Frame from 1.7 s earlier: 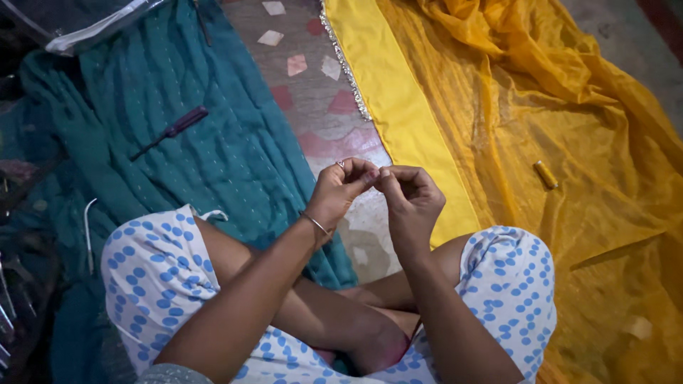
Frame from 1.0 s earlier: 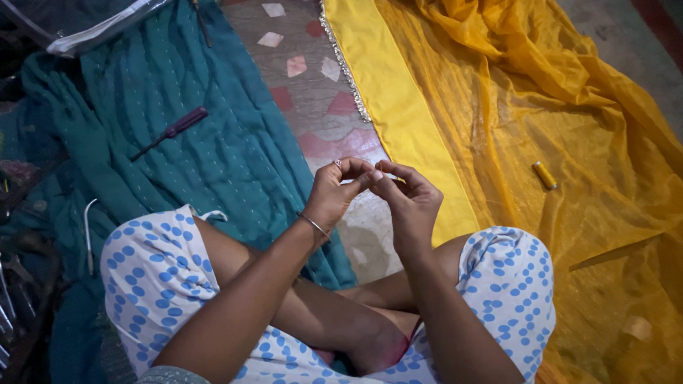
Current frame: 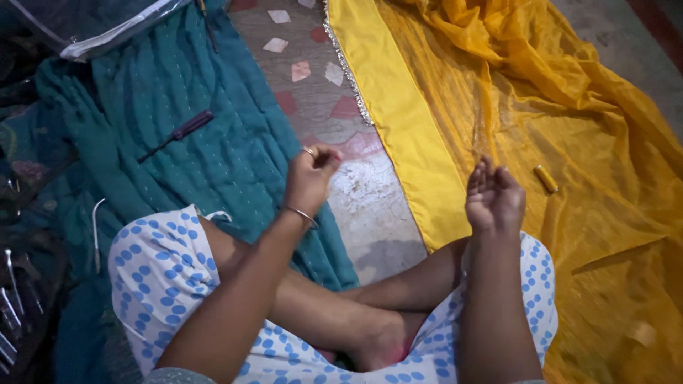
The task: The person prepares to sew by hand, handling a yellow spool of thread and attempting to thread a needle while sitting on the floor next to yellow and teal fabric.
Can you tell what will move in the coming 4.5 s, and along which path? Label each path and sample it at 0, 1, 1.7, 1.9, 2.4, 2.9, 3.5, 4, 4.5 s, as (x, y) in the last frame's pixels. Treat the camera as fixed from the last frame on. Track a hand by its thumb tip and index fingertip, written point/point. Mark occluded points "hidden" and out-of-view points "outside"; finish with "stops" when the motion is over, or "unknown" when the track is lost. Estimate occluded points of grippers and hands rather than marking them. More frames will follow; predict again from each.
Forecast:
left hand: (341, 159)/(340, 158) (127, 132)/(134, 132) (88, 156)/(94, 156) (80, 159)/(87, 160) (55, 170)/(54, 177) (91, 160)/(106, 168) (131, 155)/(132, 155) (124, 131)/(122, 133) (123, 128)/(123, 131)
right hand: (504, 167)/(498, 166) (475, 165)/(481, 164) (516, 162)/(514, 169) (526, 145)/(535, 146) (509, 120)/(518, 107) (552, 83)/(587, 65) (357, 89)/(367, 69) (136, 132)/(133, 121) (291, 81)/(291, 82)

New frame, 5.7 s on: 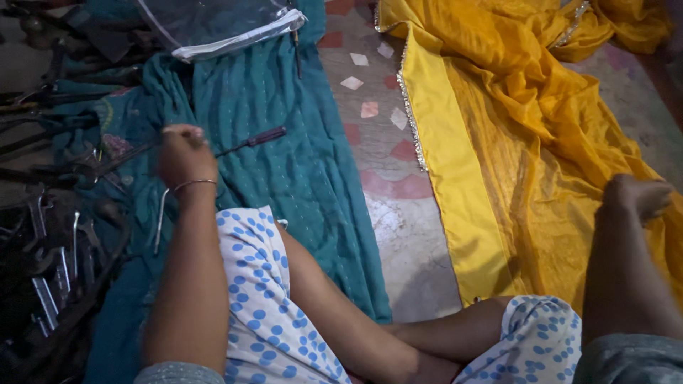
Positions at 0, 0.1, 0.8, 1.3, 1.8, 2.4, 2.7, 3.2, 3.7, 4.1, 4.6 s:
yellow thread spool: (575, 248) (575, 248) hidden hidden (427, 288) (407, 311) (407, 311) (407, 311) (404, 257) hidden hidden
sewing needle: hidden hidden hidden hidden hidden (288, 136) (293, 140) (302, 146) (318, 151) hidden hidden
left hand: (199, 129)/(194, 132) (215, 128)/(208, 129) (277, 141)/(275, 142) (260, 132)/(260, 132) (237, 125)/(236, 126) (281, 136)/(280, 137) (301, 149)/(297, 149) (297, 146)/(292, 144) (310, 150)/(306, 151) (377, 186)/(374, 183) (462, 207)/(461, 182)
right hand: (631, 176)/(658, 185) (594, 164)/(644, 166) (289, 151)/(290, 137) (389, 134)/(389, 133) (553, 167)/(558, 167) (503, 149)/(561, 135) (342, 152)/(339, 130) (350, 144)/(352, 143) (450, 178)/(459, 175) (406, 192)/(405, 176) (454, 215)/(459, 208)

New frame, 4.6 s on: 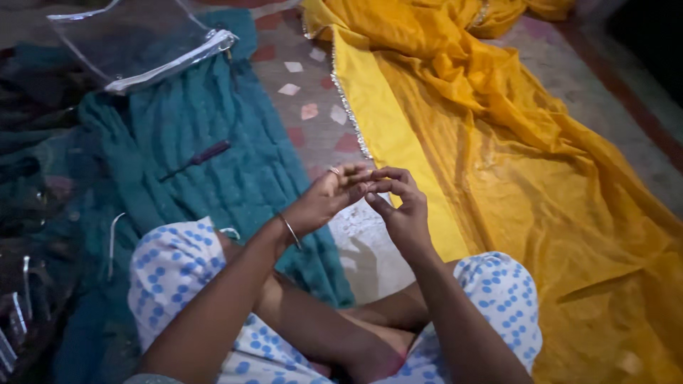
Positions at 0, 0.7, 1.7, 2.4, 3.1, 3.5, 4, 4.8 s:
yellow thread spool: hidden (370, 192) (264, 224) (284, 213) (297, 199) (301, 186) (303, 176) (310, 218)
sewing needle: hidden hidden hidden hidden (305, 218) hidden hidden (319, 248)
left hand: (365, 187)/(368, 167) (356, 210)/(357, 218) (296, 204)/(296, 214) (295, 192)/(301, 197) (291, 180)/(290, 182) (304, 188)/(300, 181) (294, 170)/(285, 165) (305, 204)/(311, 199)
right hand: (366, 197)/(368, 190) (462, 186)/(459, 184) (519, 204)/(521, 204) (529, 215)/(532, 214) (526, 214)/(530, 214) (513, 211)/(519, 208) (522, 212)/(526, 210) (516, 200)/(517, 200)

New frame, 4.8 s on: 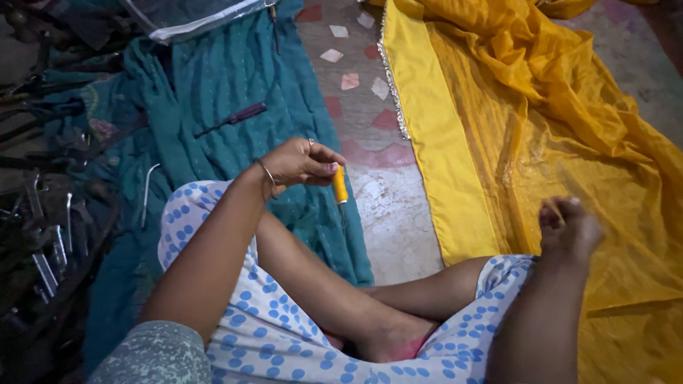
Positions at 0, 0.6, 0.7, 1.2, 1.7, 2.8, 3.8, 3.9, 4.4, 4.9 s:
yellow thread spool: (339, 185) (349, 185) (350, 187) (351, 183) (335, 180) (333, 183) (284, 148) (286, 148) (307, 158) (289, 150)
left hand: (335, 168)/(342, 164) (347, 175)/(354, 165) (348, 176)/(356, 166) (345, 170)/(352, 162) (333, 166)/(337, 160) (335, 165)/(340, 165) (286, 130)/(296, 125) (287, 130)/(299, 125) (311, 140)/(317, 140) (298, 136)/(299, 139)
right hand: (568, 194)/(569, 194) (371, 194)/(375, 170) (358, 198)/(362, 171) (364, 196)/(365, 195) (403, 192)/(403, 191) (495, 165)/(494, 169) (568, 180)/(565, 183) (578, 183)/(575, 186) (605, 202)/(603, 205) (631, 228)/(627, 229)

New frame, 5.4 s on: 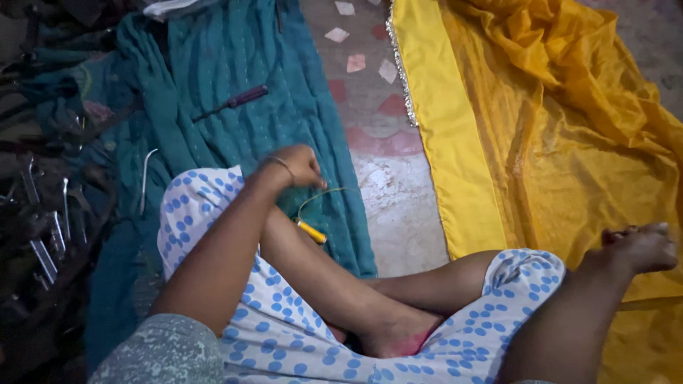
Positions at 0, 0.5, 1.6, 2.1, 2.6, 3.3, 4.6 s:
yellow thread spool: (312, 231) (321, 224) (234, 104) (169, 91) (189, 66) (176, 56) (214, 132)
left hand: (323, 188)/(314, 175) (314, 222)/(303, 212) (223, 82)/(216, 101) (153, 82)/(163, 97) (175, 63)/(176, 72) (160, 52)/(161, 61) (202, 124)/(197, 131)
right hand: (642, 228)/(639, 229) (640, 230)/(636, 231) (631, 210)/(633, 217) (621, 199)/(636, 210) (541, 165)/(587, 149) (348, 175)/(356, 174) (523, 163)/(530, 168)

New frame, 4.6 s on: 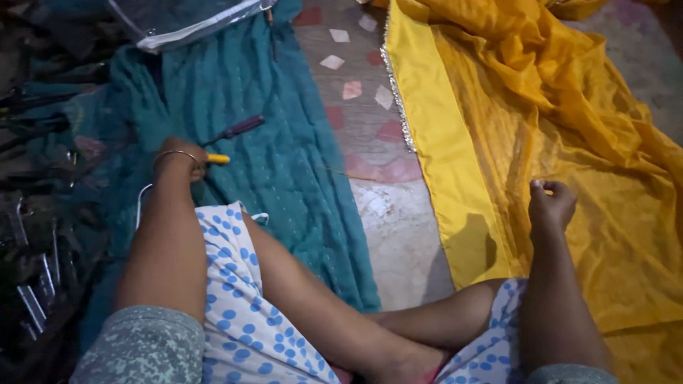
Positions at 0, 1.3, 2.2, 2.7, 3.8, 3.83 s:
yellow thread spool: (217, 159) (218, 154) (231, 156) (239, 155) (206, 134) (211, 136)
left hand: (204, 153)/(199, 160) (278, 119)/(277, 121) (110, 147)/(113, 152) (230, 124)/(219, 124) (206, 154)/(197, 145) (207, 146)/(196, 137)
right hand: (534, 182)/(542, 187) (578, 204)/(577, 217) (609, 223)/(605, 230) (592, 215)/(593, 221) (657, 228)/(659, 240) (655, 224)/(657, 236)

